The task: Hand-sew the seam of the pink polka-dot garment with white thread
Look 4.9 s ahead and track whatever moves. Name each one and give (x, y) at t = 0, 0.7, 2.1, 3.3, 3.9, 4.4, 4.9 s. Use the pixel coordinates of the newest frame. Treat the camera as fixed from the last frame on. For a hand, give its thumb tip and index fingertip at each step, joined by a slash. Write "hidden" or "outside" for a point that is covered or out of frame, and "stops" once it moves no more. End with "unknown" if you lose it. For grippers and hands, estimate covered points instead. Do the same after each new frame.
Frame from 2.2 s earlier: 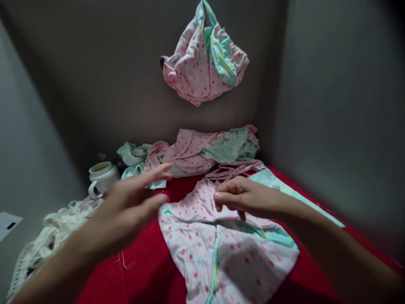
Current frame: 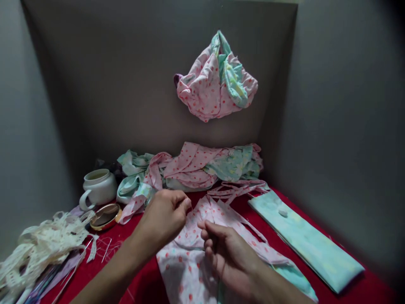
white sewing thread: (194, 214) (204, 224) (200, 218) (201, 229) (199, 230) (200, 227) (212, 214)
left hand: (193, 204)/(189, 219) (190, 244)/(196, 259) unknown
right hand: (201, 219)/(200, 223) (215, 209)/(203, 216) (227, 240)/(227, 253) (203, 233)/(196, 238) (201, 236)/(198, 247) (206, 232)/(202, 242) (211, 213)/(209, 228)

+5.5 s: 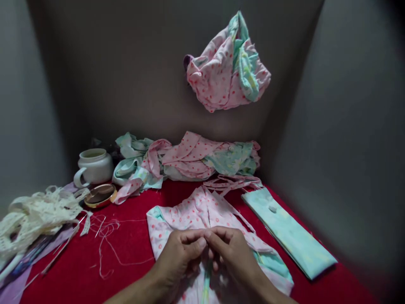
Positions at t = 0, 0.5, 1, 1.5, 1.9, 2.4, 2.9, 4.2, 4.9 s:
white sewing thread: (206, 237) (205, 241) (203, 244) (197, 248) (201, 247) (217, 244) (211, 253) (219, 254) (221, 265)
left hand: (214, 237)/(218, 250) (209, 238)/(211, 242) (205, 236)/(204, 247) (205, 228)/(200, 238) (203, 229)/(199, 239) (208, 238)/(204, 238) unknown
right hand: (200, 233)/(203, 248) (198, 240)/(199, 265) (202, 248)/(205, 274) (198, 269)/(206, 292) (201, 263)/(204, 290) (231, 251)/(224, 249) (214, 261)/(210, 264) (219, 256)/(220, 256) (225, 276)/(223, 275)

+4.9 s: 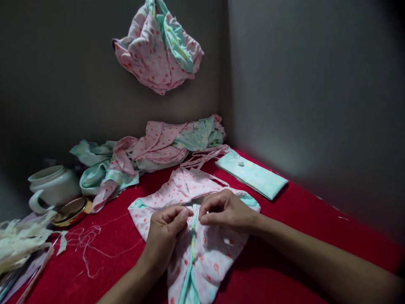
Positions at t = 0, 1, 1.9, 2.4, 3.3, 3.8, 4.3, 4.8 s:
white sewing thread: (196, 216) (197, 225) (199, 201) (199, 214) (192, 209) (195, 210) (195, 214) (199, 219)
left hand: (191, 209)/(193, 217) (199, 225)/(198, 243) (194, 209)/(189, 191) (202, 216)/(197, 224) (195, 212)/(191, 226) (198, 215)/(194, 226) (201, 215)/(199, 225) (202, 217)/(198, 229)
right hand: (198, 221)/(199, 222) (194, 225)/(196, 224) (203, 204)/(207, 208) (199, 210)/(202, 215) (207, 207)/(193, 201) (208, 205)/(194, 200) (201, 215)/(191, 215) (203, 219)/(201, 225)

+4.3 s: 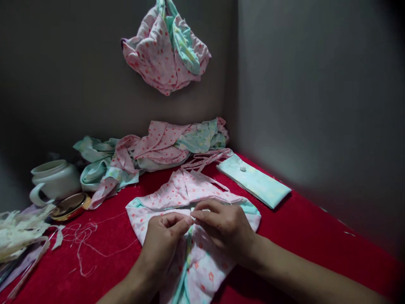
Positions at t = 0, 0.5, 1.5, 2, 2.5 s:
white sewing thread: (192, 218) (196, 223) (215, 184) (210, 195) (196, 217)
right hand: (198, 219)/(189, 219) (201, 224)/(199, 230) (258, 147)/(261, 149) (253, 147)/(252, 151) (202, 204)/(201, 216)

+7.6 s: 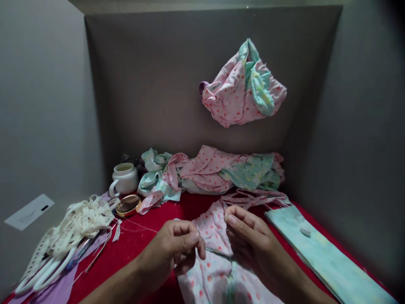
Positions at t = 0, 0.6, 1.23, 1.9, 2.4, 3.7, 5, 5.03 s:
white sewing thread: (214, 230) (217, 201) (224, 209) (213, 215) (221, 213) (225, 205) (215, 202) (215, 202)
left hand: (203, 231)/(200, 250) (202, 209)/(198, 203) (221, 230)/(216, 219) (215, 219)/(208, 227) (215, 225)/(210, 224) (211, 218)/(205, 227) (191, 196)/(186, 209) (191, 196)/(186, 209)
right hand: (225, 212)/(230, 225) (234, 188)/(237, 197) (228, 196)/(231, 207) (215, 208)/(217, 218) (233, 199)/(238, 209) (243, 190)/(247, 199) (244, 187)/(247, 195) (244, 187)/(248, 196)

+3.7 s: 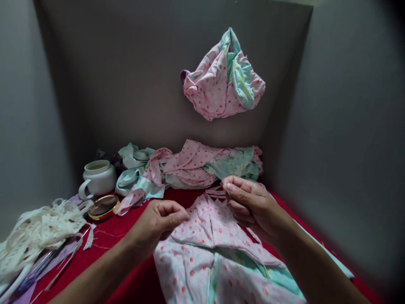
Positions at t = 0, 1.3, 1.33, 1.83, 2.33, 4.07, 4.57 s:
white sewing thread: (206, 199) (195, 197) (196, 197) (206, 212) (237, 300) outside outside
left hand: (191, 214)/(186, 224) (170, 192)/(165, 207) (171, 193)/(165, 207) (181, 207)/(173, 224) unknown
right hand: (223, 183)/(227, 192) (225, 180)/(228, 188) (225, 180)/(228, 188) (233, 194)/(239, 205) (266, 288)/outside (293, 253)/(296, 262) (285, 263)/(293, 278)

